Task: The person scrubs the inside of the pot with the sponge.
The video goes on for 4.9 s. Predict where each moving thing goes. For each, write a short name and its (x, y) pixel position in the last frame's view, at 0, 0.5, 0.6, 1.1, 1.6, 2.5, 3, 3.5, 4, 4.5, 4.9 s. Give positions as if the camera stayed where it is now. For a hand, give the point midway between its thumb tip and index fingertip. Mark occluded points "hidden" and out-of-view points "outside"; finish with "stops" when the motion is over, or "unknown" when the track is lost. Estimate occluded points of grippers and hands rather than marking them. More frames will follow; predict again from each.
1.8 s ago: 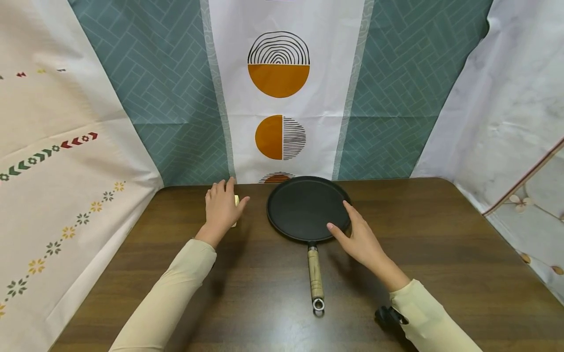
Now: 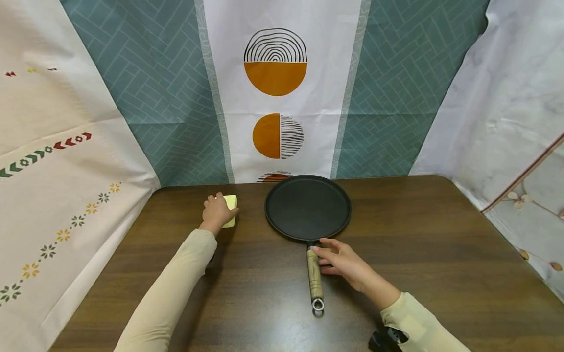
pale yellow sponge: (226, 210) (227, 210) (227, 209) (232, 208) (244, 205) (287, 202) (301, 208) (302, 210) (300, 211) (304, 214) (311, 217)
left hand: (225, 203) (227, 203) (227, 203) (233, 201) (247, 198) (291, 199) (305, 208) (305, 211) (303, 216) (305, 222) (310, 225)
right hand: (315, 245) (312, 253) (311, 254) stops

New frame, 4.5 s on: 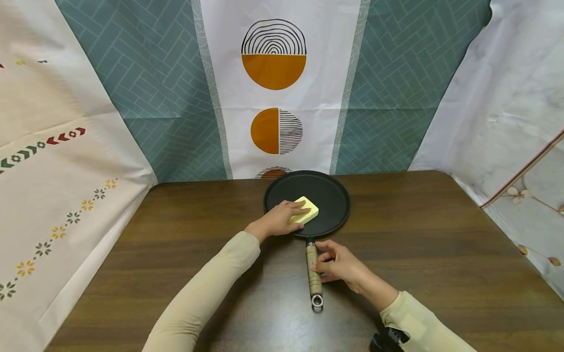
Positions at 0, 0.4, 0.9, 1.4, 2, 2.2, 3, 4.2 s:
pale yellow sponge: (303, 211) (310, 214) (310, 214) (317, 215) (325, 216) (326, 216) hidden (333, 200)

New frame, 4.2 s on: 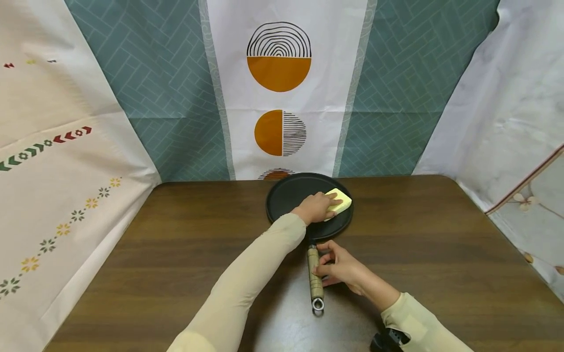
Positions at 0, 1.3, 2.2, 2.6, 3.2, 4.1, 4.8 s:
pale yellow sponge: (336, 202) (333, 193) (327, 189) (326, 188) (326, 188) (308, 183) (296, 183)
left hand: (337, 208) (334, 197) (329, 191) (329, 191) (328, 190) (312, 184) (300, 184)

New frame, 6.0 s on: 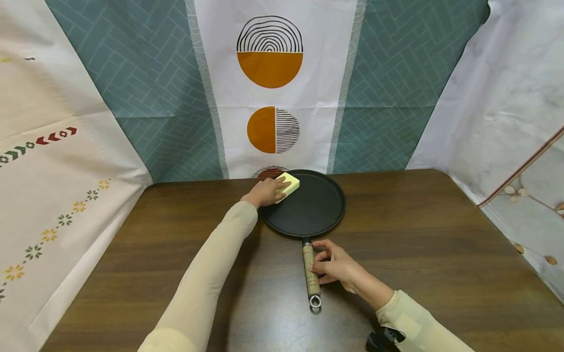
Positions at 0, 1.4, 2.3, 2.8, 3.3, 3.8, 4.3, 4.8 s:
pale yellow sponge: (284, 186) (286, 204) (296, 212) (307, 214) (320, 212) (318, 209) (302, 202) (272, 196)
left hand: (286, 188) (287, 209) (299, 219) (311, 221) (324, 220) (323, 215) (307, 205) (278, 196)

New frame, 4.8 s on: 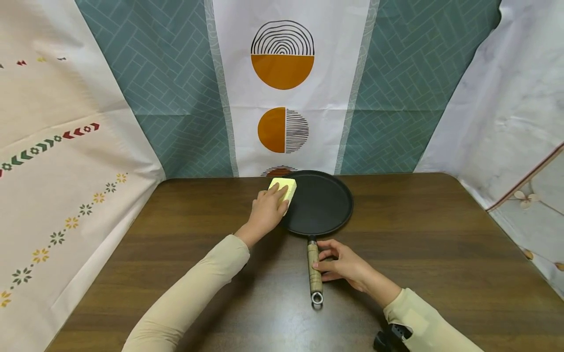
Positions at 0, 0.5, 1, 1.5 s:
pale yellow sponge: (281, 194) (249, 193) (236, 197) (235, 199)
left hand: (286, 194) (255, 192) (242, 196) (240, 198)

